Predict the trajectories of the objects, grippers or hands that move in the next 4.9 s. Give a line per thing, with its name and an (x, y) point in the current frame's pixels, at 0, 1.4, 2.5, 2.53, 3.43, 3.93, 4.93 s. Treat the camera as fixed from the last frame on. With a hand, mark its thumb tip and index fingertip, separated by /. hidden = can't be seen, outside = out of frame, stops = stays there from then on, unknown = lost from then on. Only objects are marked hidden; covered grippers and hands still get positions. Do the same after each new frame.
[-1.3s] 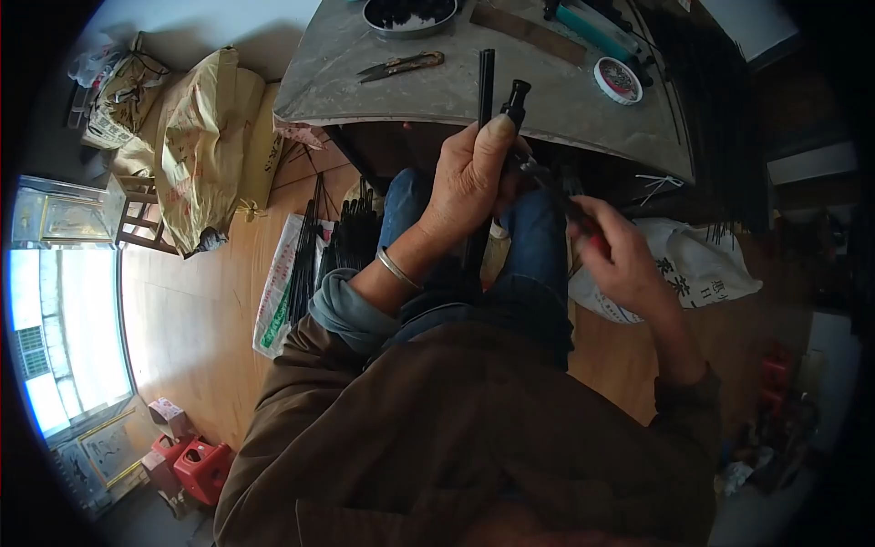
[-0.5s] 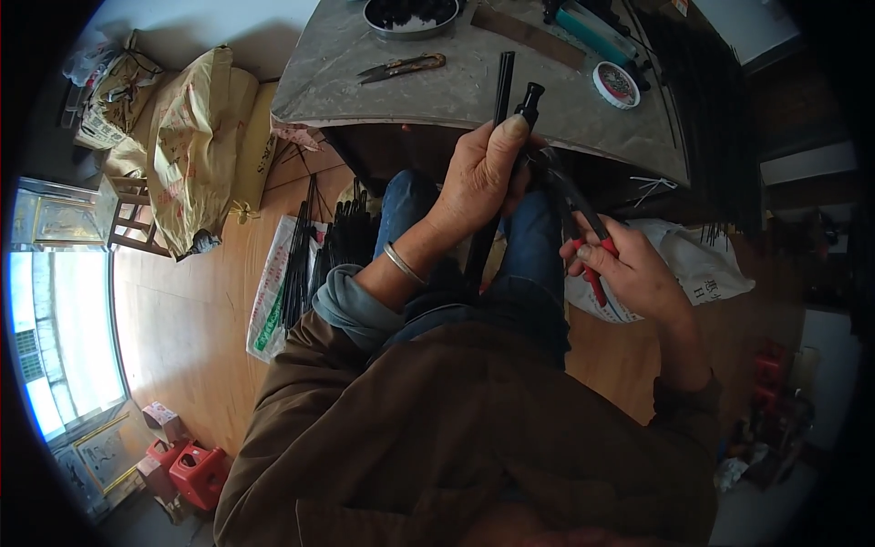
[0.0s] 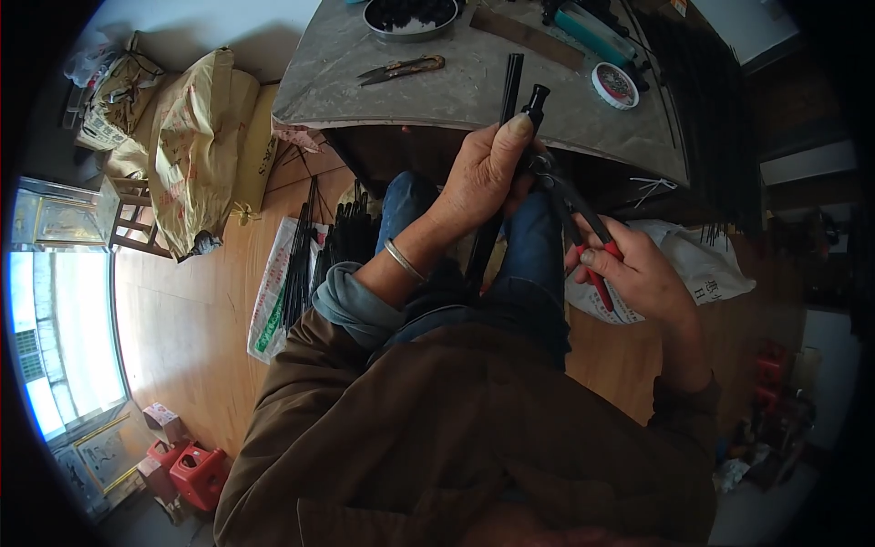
red-handled end-cutting pliers: (577, 223) (617, 136) (621, 96) (615, 101) (525, 130) (530, 133) (553, 211)
black umbrella rib and shaft assembly: (500, 178) (492, 157) (485, 158) (485, 159) (449, 170) (455, 178) (448, 171)
left hand: (520, 115)/(535, 157) (497, 100)/(529, 142) (488, 105)/(516, 129) (487, 105)/(516, 126) (441, 104)/(490, 115) (456, 109)/(500, 123) (443, 105)/(506, 139)
right hand: (587, 250)/(571, 226) (616, 146)/(617, 124) (599, 89)/(595, 110) (589, 95)/(584, 116) (484, 132)/(481, 140) (495, 133)/(490, 143) (540, 213)/(525, 207)

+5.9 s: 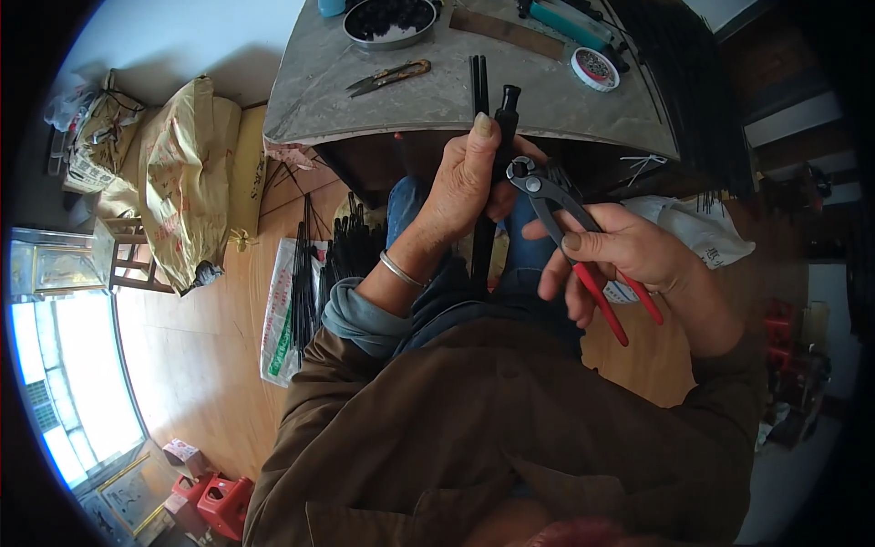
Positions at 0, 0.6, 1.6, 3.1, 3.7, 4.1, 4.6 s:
red-handled end-cutting pliers: (577, 239) (579, 232) (541, 108) (564, 94) stops
black umbrella rib and shaft assembly: (488, 178) (491, 179) (457, 151) (531, 190) (508, 204) (521, 200) (506, 181)
left hand: (484, 112)/(539, 166) (479, 108)/(527, 167) (474, 101)/(472, 111) (575, 159)/(562, 149) (519, 144)/(517, 158) (563, 148)/(547, 169) (409, 18)/(405, 14)
right hand: (567, 231)/(538, 237) (559, 232)/(554, 245) (527, 125)/(550, 111) (493, 195)/(500, 183) (513, 169)/(521, 174) (513, 185)/(512, 176) (510, 169)/(509, 161)

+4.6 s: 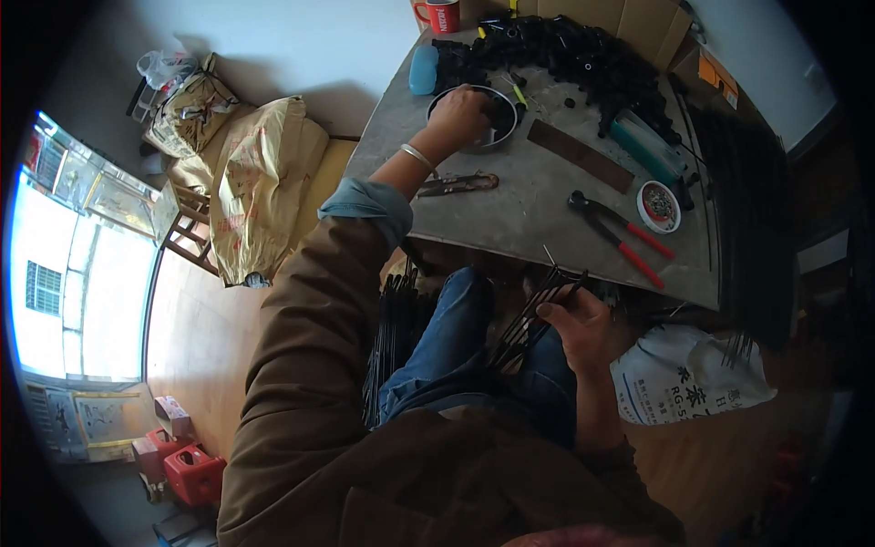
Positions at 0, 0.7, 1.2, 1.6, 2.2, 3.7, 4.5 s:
black umbrella rib and shaft assembly: (536, 317) (528, 302) (529, 329) (532, 325) (539, 325) (567, 355) (542, 360)
small black plastic cap: hidden (549, 234) (554, 255) (560, 254) (570, 250) (604, 287) (570, 296)
left hand: (492, 117)/(489, 112) (544, 221)/(555, 233) (547, 237)/(562, 246) (556, 234)/(567, 243) (562, 250)/(571, 245) (601, 283)/(612, 271) (577, 310)/(586, 291)
right hand: (543, 308)/(545, 299) (535, 277)/(531, 274) (534, 302)/(531, 293) (540, 299)/(537, 291) (546, 291)/(544, 282) (583, 310)/(572, 322) (569, 311)/(566, 302)

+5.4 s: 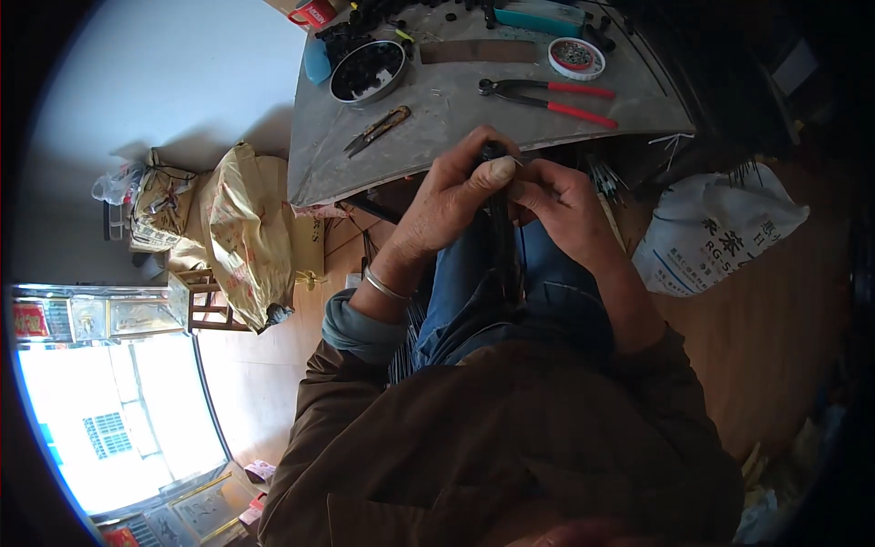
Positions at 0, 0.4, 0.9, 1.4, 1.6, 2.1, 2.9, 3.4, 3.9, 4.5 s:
red-handled end-cutting pliers: (548, 97) (548, 97) (548, 97) (535, 91) (541, 88) (554, 76) (532, 204) (538, 277) (567, 270) (579, 208)
black umbrella rib and shaft assembly: (505, 226) (495, 213) (490, 228) (456, 221) (456, 215) (454, 215) (459, 218) (465, 242) (473, 237) (479, 228)
left hand: (511, 159)/(518, 164) (467, 136)/(504, 154) (489, 150)/(507, 159) (433, 144)/(484, 162) (410, 144)/(476, 164) (406, 142)/(470, 170) (413, 141)/(476, 161) (416, 168)/(476, 196) (435, 170)/(488, 201) (451, 153)/(501, 186)
right hand: (514, 189)/(512, 195) (513, 149)/(517, 143) (510, 143)/(530, 149) (546, 104)/(558, 96) (551, 104)/(562, 92) (556, 89)/(570, 84) (553, 222)/(554, 205) (554, 289)/(552, 284) (571, 302)/(568, 302) (582, 252)/(578, 231)

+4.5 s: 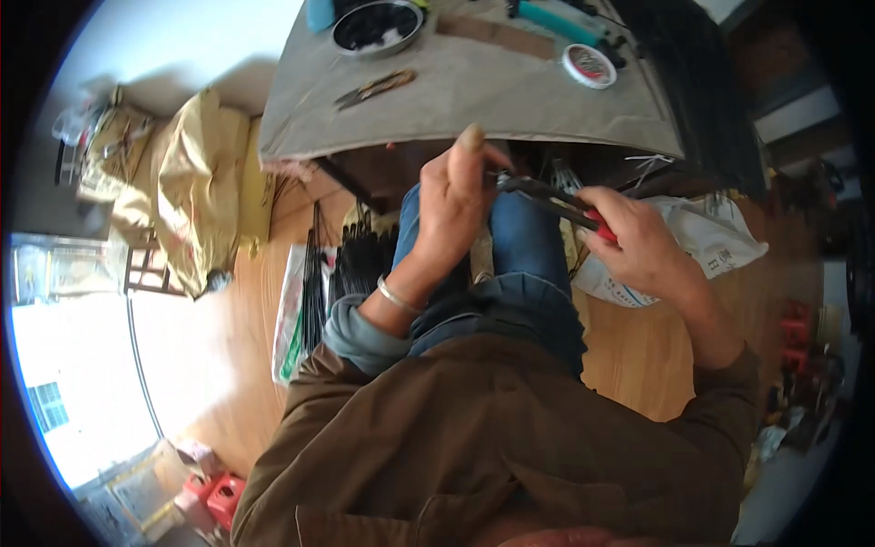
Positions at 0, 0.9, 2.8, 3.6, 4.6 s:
red-handled end-cutting pliers: (574, 209) (553, 240) (612, 42) (545, 129) (499, 148)
black umbrella rib and shaft assembly: (479, 212) (469, 229) (460, 196) (482, 211) (451, 222)
left hand: (469, 129)/(504, 174) (466, 132)/(505, 190) (457, 128)/(501, 164) (488, 166)/(498, 137) (431, 158)/(462, 137)
right hand: (571, 252)/(568, 231) (547, 256)/(542, 278) (599, 56)/(603, 60) (508, 130)/(501, 145) (470, 156)/(463, 166)

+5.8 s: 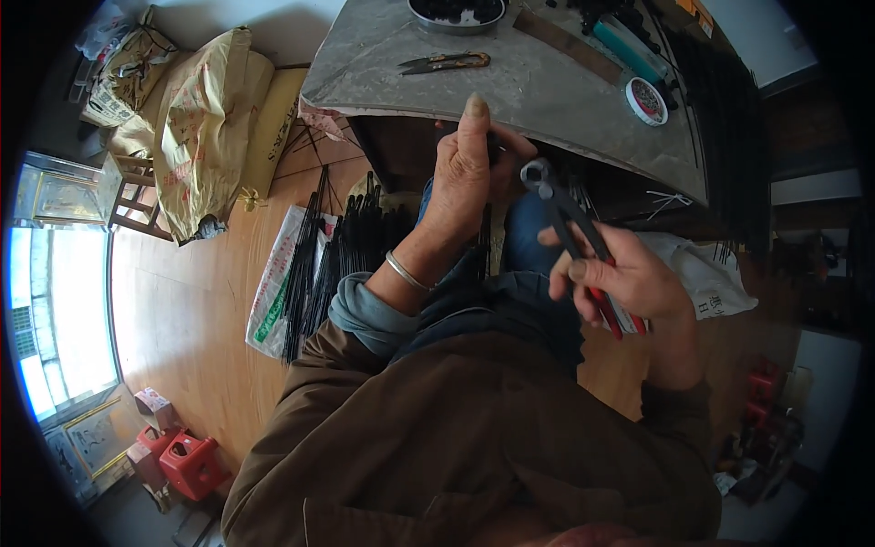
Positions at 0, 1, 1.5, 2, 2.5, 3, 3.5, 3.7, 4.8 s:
red-handled end-cutting pliers: (581, 246) (592, 262) (617, 251) (611, 257) (582, 101) (569, 105) stops
black umbrella rib and shaft assembly: (487, 205) (516, 221) (521, 217) (527, 231) hidden hidden hidden hidden hidden
bunch of thin black umbrella ribs: hidden hidden hidden hidden hidden hidden (707, 121) (705, 116) (722, 38)
left hand: (479, 101)/(531, 158) (534, 127)/(558, 190) (544, 126)/(560, 190) (552, 131)/(565, 194) unknown
right hand: (571, 261)/(549, 241) (579, 268)/(561, 271) (604, 254)/(593, 254) (586, 260)/(582, 256) (563, 106)/(586, 90) (616, 98)/(623, 86) (693, 115)/(705, 121) (692, 111)/(701, 117) (722, 84)/(727, 87)

